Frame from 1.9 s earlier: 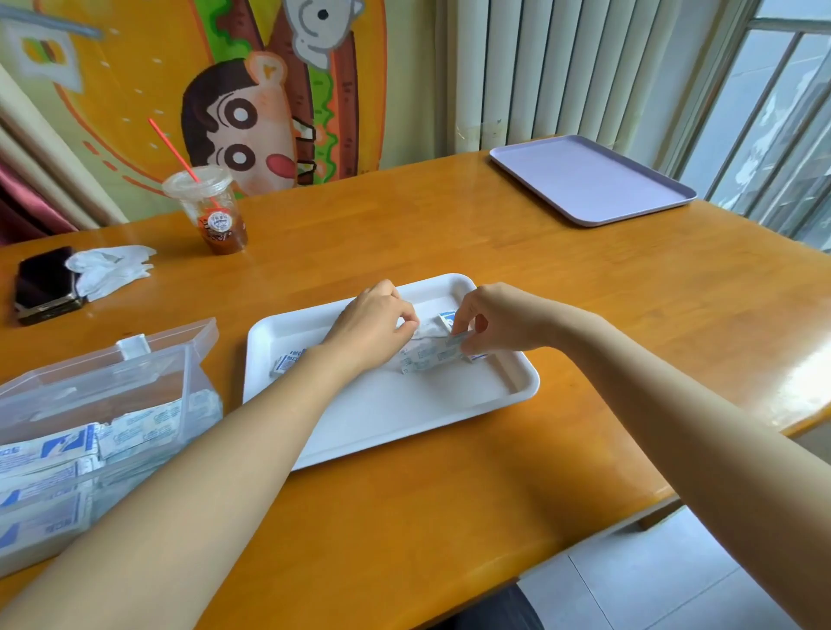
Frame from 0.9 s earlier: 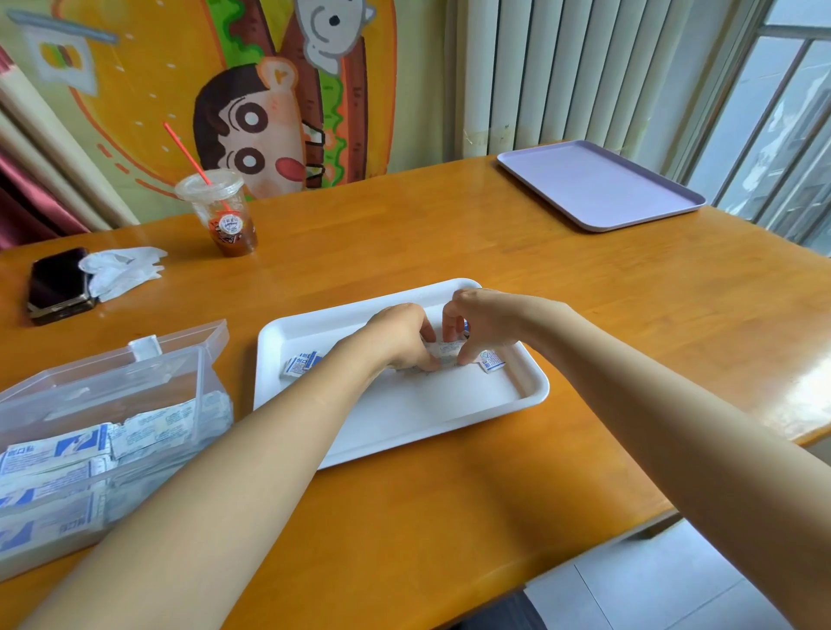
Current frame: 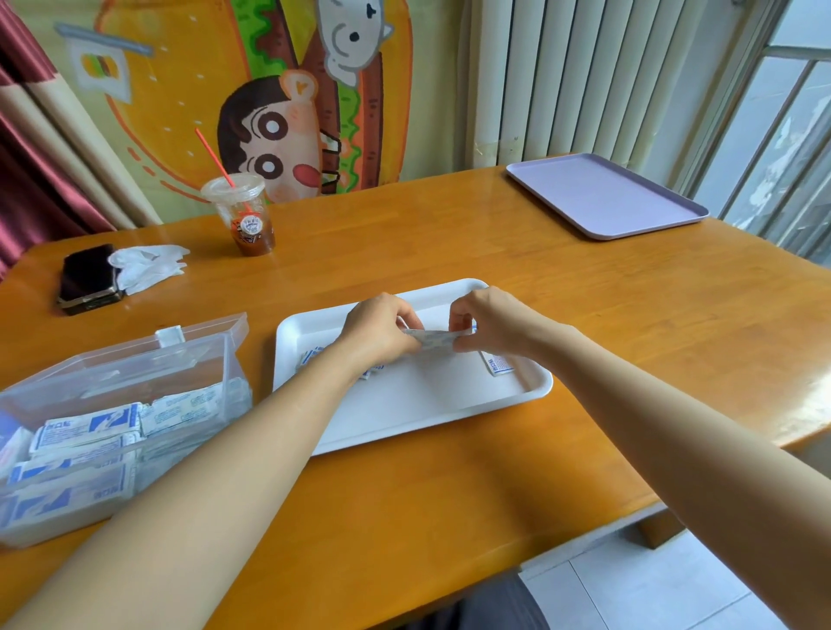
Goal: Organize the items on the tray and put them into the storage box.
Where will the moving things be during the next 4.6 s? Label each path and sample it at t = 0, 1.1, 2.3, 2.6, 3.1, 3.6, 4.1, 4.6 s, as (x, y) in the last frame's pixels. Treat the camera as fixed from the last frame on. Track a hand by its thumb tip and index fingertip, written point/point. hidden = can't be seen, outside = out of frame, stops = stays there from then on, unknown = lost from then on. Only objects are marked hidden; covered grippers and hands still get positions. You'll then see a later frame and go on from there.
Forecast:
stack of pale wrapped bandages: (436, 339) (427, 365) (130, 396) (148, 416) (183, 406) (174, 415) stops
stack of blue-and-white bandages: (316, 356) (316, 356) (316, 356) (316, 356) (316, 356) (316, 356) (350, 349) (369, 354)
left hand: (418, 344)/(424, 334) (416, 371)/(416, 357) (150, 381)/(161, 370) (175, 410)/(180, 399) (189, 415)/(191, 406) (233, 304)/(247, 313) (325, 345)/(339, 322) (346, 363)/(355, 347)
right hand: (461, 345)/(455, 335) (442, 367)/(441, 358) (186, 367)/(184, 362) (192, 376)/(180, 375) (190, 374)/(183, 373) (302, 336)/(310, 322) (353, 375)/(361, 357) (376, 336)/(365, 345)

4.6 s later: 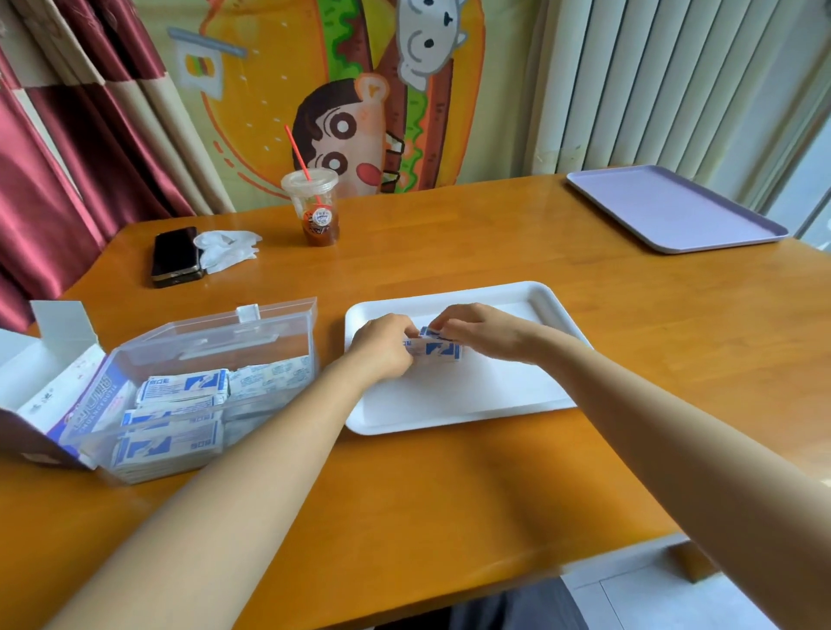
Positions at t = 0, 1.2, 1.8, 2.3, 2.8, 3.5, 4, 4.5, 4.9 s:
stack of blue-and-white bandages: (434, 346) (471, 341) (458, 346) (454, 352) (450, 354) (441, 349) (441, 360) (446, 349) (446, 353)
single blue-and-white bandage: hidden hidden (513, 345) (498, 354) (508, 355) (510, 357) (448, 364) (447, 356) (446, 354)
left hand: (410, 352)/(417, 338) (463, 348)/(467, 339) (437, 337)/(446, 335) (435, 342)/(444, 345) (433, 346)/(440, 348) (423, 344)/(430, 341) (442, 341)/(449, 347) (429, 351)/(431, 338) (428, 349)/(435, 349)
right hand: (443, 328)/(430, 337) (476, 348)/(478, 343) (504, 355)/(497, 341) (503, 361)/(508, 351) (516, 363)/(513, 352) (513, 371)/(513, 347) (465, 354)/(462, 351) (461, 362)/(465, 341) (469, 358)/(471, 350)

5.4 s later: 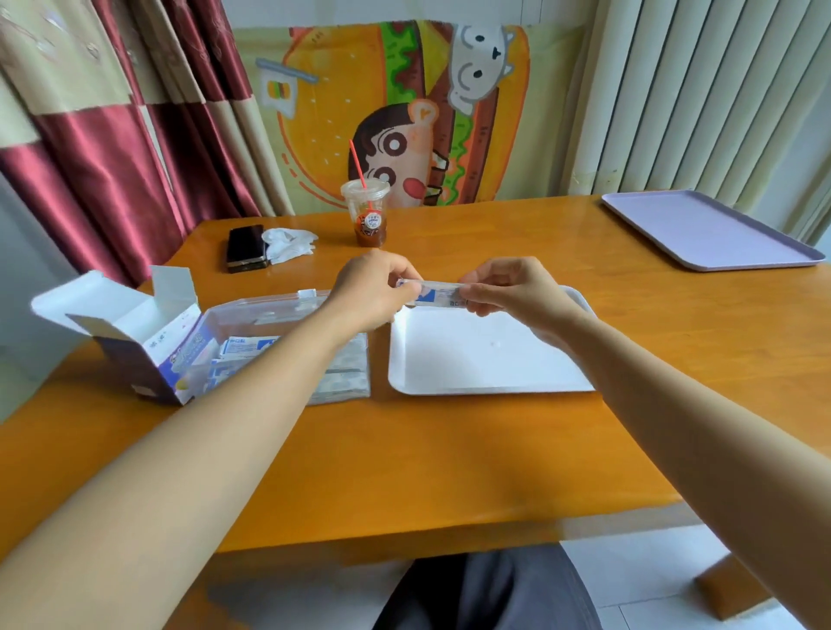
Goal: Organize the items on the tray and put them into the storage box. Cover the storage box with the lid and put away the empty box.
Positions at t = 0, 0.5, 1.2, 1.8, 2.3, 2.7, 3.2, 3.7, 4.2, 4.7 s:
stack of blue-and-white bandages: (438, 295) (268, 334) (252, 349) (306, 355) (306, 355) (306, 355) (306, 355) hidden hidden hidden
single blue-and-white bandage: (438, 295) (272, 333) hidden hidden hidden hidden hidden hidden hidden hidden
clear plastic storage box with hinged lid: (279, 353) (279, 353) (279, 353) (293, 359) (358, 365) (352, 359) (346, 358) (343, 362) (345, 339) (343, 320)
left hand: (420, 281)/(424, 288) (252, 323)/(257, 322) (232, 345)/(247, 347) (227, 329)/(219, 310) (264, 321)/(270, 335) (257, 311)/(265, 288) (228, 288)/(259, 307) (268, 314)/(261, 306) (338, 336)/(315, 305) (334, 318)/(319, 290)
right hand: (461, 293)/(462, 293) (302, 322)/(296, 311) (264, 361)/(267, 366) (359, 321)/(371, 318) (408, 306)/(413, 323) (415, 299)/(407, 268) (411, 285)/(410, 289) (361, 364)/(331, 319) (338, 341)/(334, 304) (371, 294)/(374, 255)

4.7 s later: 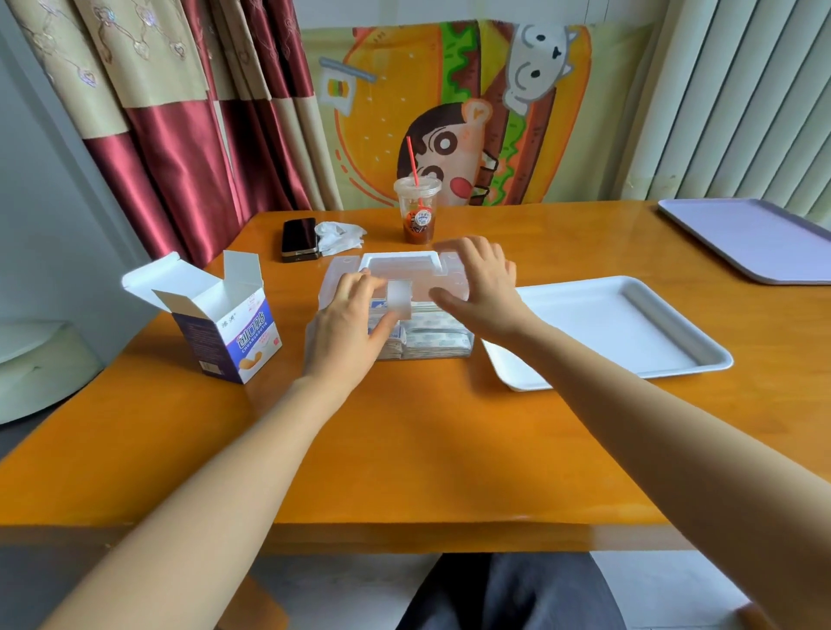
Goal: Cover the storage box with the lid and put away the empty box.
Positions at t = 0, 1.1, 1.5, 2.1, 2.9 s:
clear plastic storage box with hinged lid: (400, 312) (406, 301) stops
blue-and-white cardboard bandage box: (225, 325) (225, 325) (228, 318) (236, 335) outside
left hand: (395, 308)/(381, 280) (396, 318)/(380, 271) (237, 326)/(209, 292) (178, 393)/(163, 365) outside
right hand: (433, 287)/(437, 250) (483, 293)/(494, 277) (371, 340)/(356, 322) (235, 375)/(237, 308) outside

